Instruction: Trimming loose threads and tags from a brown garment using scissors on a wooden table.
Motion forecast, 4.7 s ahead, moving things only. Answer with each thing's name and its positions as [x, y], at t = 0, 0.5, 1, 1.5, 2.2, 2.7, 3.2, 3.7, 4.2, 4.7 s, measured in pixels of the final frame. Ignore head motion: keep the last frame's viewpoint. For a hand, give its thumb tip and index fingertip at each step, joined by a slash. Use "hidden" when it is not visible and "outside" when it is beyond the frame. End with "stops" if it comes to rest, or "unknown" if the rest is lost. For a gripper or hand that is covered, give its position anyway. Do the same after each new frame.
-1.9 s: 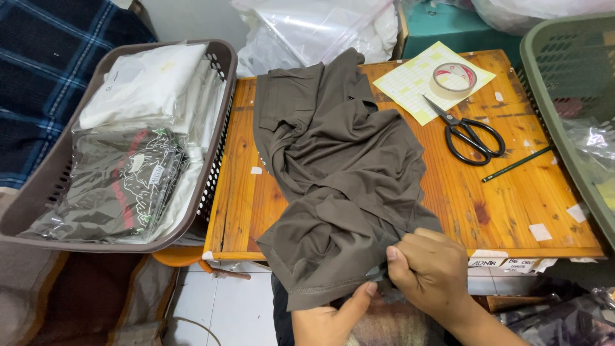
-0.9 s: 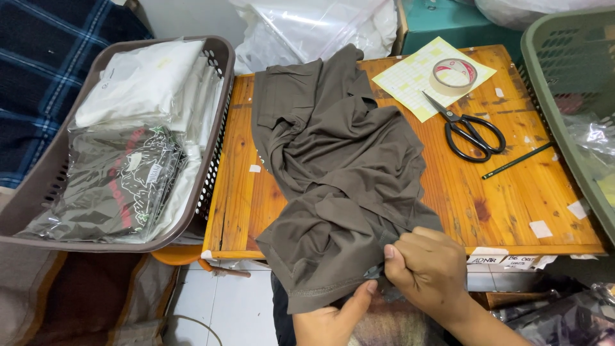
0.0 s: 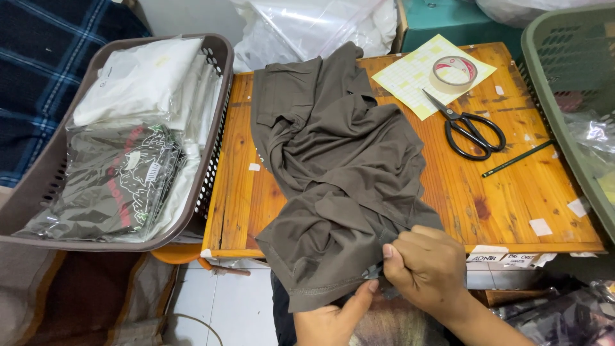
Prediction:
small thread snips: [376, 270] [377, 269] [373, 272] [373, 271] [372, 273] [373, 271] [372, 273] [372, 273] [432, 253] [425, 296]
left hand: [375, 278]/[364, 260] [376, 276]/[367, 255] [376, 278]/[369, 263] [377, 278]/[369, 263] [378, 278]/[372, 264] [379, 278]/[371, 259] [378, 277]/[371, 265] [380, 278]/[370, 263] [376, 277]/[353, 249] [344, 268]/[326, 241]
right hand: [389, 243]/[411, 271] [390, 243]/[412, 271] [388, 246]/[409, 272] [389, 246]/[409, 274] [386, 247]/[407, 274] [387, 245]/[408, 273] [383, 246]/[405, 274] [385, 246]/[405, 273] [418, 248]/[410, 256] [400, 261]/[402, 253]

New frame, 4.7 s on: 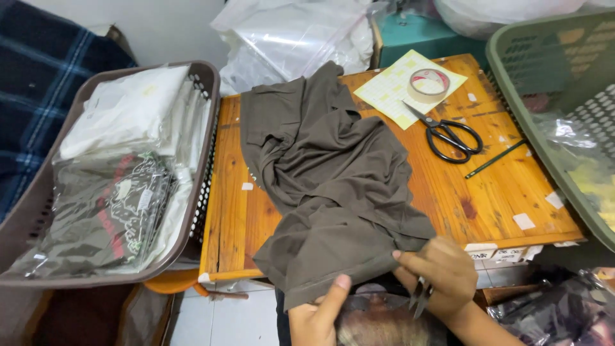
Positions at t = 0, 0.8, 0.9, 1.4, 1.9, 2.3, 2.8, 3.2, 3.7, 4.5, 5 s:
brown T-shirt: [334, 185] [328, 185] [329, 182] [329, 179] [325, 176] [326, 176] [328, 176] [327, 177] [325, 184] [331, 183] [330, 185]
small thread snips: [421, 296] [407, 256] [415, 251] [402, 251] [382, 256] [385, 257] [391, 253] [411, 279] [417, 289] [417, 280] [431, 271]
left hand: [342, 277]/[322, 252] [364, 268]/[342, 271] [367, 267]/[346, 257] [377, 265]/[351, 234] [374, 267]/[364, 242] [377, 269]/[367, 243] [379, 269]/[362, 238] [369, 265]/[341, 240] [322, 263]/[311, 242] [290, 279]/[312, 260] [281, 280]/[295, 246]
right hand: [394, 264]/[395, 256] [377, 248]/[372, 248] [385, 242]/[382, 250] [423, 237]/[425, 265] [403, 236]/[412, 269] [405, 238]/[412, 271] [409, 237]/[416, 273] [380, 303]/[407, 274] [395, 256]/[413, 278] [403, 253]/[416, 260] [392, 264]/[395, 268]

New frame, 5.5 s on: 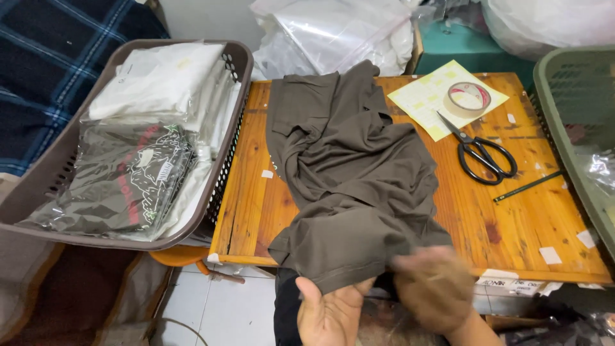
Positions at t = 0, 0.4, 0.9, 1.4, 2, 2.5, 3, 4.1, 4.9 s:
small thread snips: [471, 286] [483, 281] [452, 273] [415, 303] hidden hidden hidden [398, 290] [398, 288]
left hand: [298, 281]/[328, 238] [299, 270]/[323, 238] [350, 280]/[361, 270] [335, 272]/[347, 263] [352, 289]/[344, 250] [327, 290]/[331, 263] [363, 288]/[344, 252] [392, 302]/[374, 277] [390, 299]/[367, 270]
right hand: [407, 280]/[402, 271] [467, 234]/[471, 273] [476, 258]/[452, 269] [377, 284]/[407, 289] [399, 287]/[421, 313] [410, 286]/[427, 315] [419, 294]/[440, 304] [412, 263]/[438, 292] [412, 262]/[435, 291]

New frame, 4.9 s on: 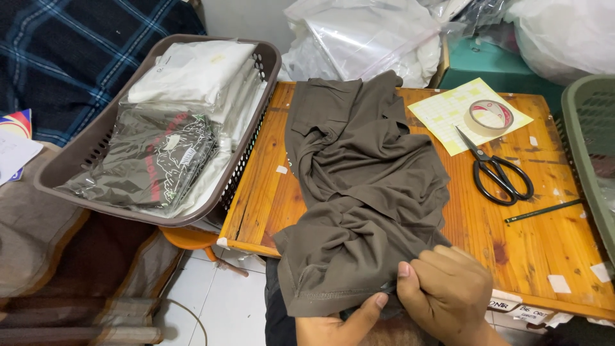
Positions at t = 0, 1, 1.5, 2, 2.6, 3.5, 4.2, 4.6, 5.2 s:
small thread snips: [391, 284] [388, 281] [385, 283] [384, 284] [385, 284] [381, 284] stops
left hand: [383, 295]/[364, 265] [382, 293]/[356, 256] [384, 294]/[364, 264] [384, 295]/[367, 266] [384, 295]/[365, 265] [384, 292]/[370, 269] [382, 291]/[378, 279] [382, 290]/[370, 275] [383, 292]/[371, 273]
right hand: [407, 261]/[428, 293] [405, 257]/[426, 291] [401, 260]/[421, 292] [399, 260]/[419, 291] [401, 260]/[419, 290] [395, 259]/[414, 291] [392, 262]/[406, 290] stops

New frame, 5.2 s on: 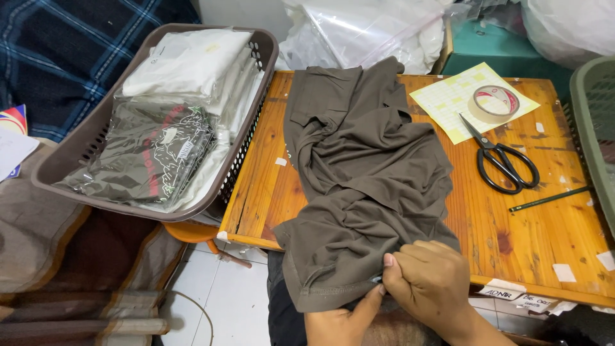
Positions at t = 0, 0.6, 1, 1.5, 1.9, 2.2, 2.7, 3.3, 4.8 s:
right hand: [391, 254]/[406, 282] [402, 248]/[421, 278] [406, 250]/[426, 279] [401, 255]/[420, 283] [399, 252]/[418, 283] [397, 254]/[415, 283] [397, 254]/[412, 286] [400, 251]/[417, 282] [398, 253]/[417, 283]

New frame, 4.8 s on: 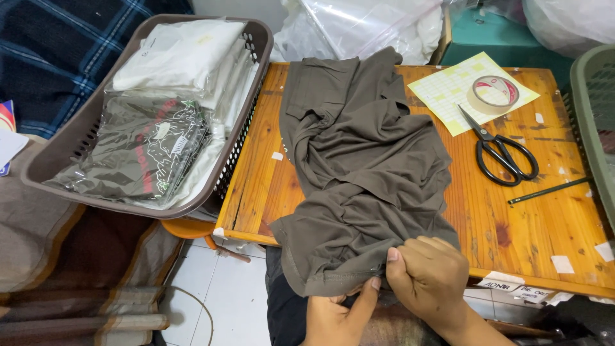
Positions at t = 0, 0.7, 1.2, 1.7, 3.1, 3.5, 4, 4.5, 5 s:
left hand: [378, 280]/[377, 257] [379, 281]/[380, 262] [378, 281]/[381, 266] [380, 283]/[380, 265] [383, 279]/[388, 265] [380, 283]/[382, 269] [380, 279]/[385, 265] [380, 278]/[385, 267] [376, 277]/[381, 262]
right hand: [396, 249]/[415, 279] [393, 248]/[412, 279] [393, 249]/[411, 279] [390, 251]/[409, 279] [389, 251]/[406, 279] [390, 252]/[407, 279] [387, 254]/[405, 279] [386, 253]/[405, 279] [407, 244]/[407, 268]

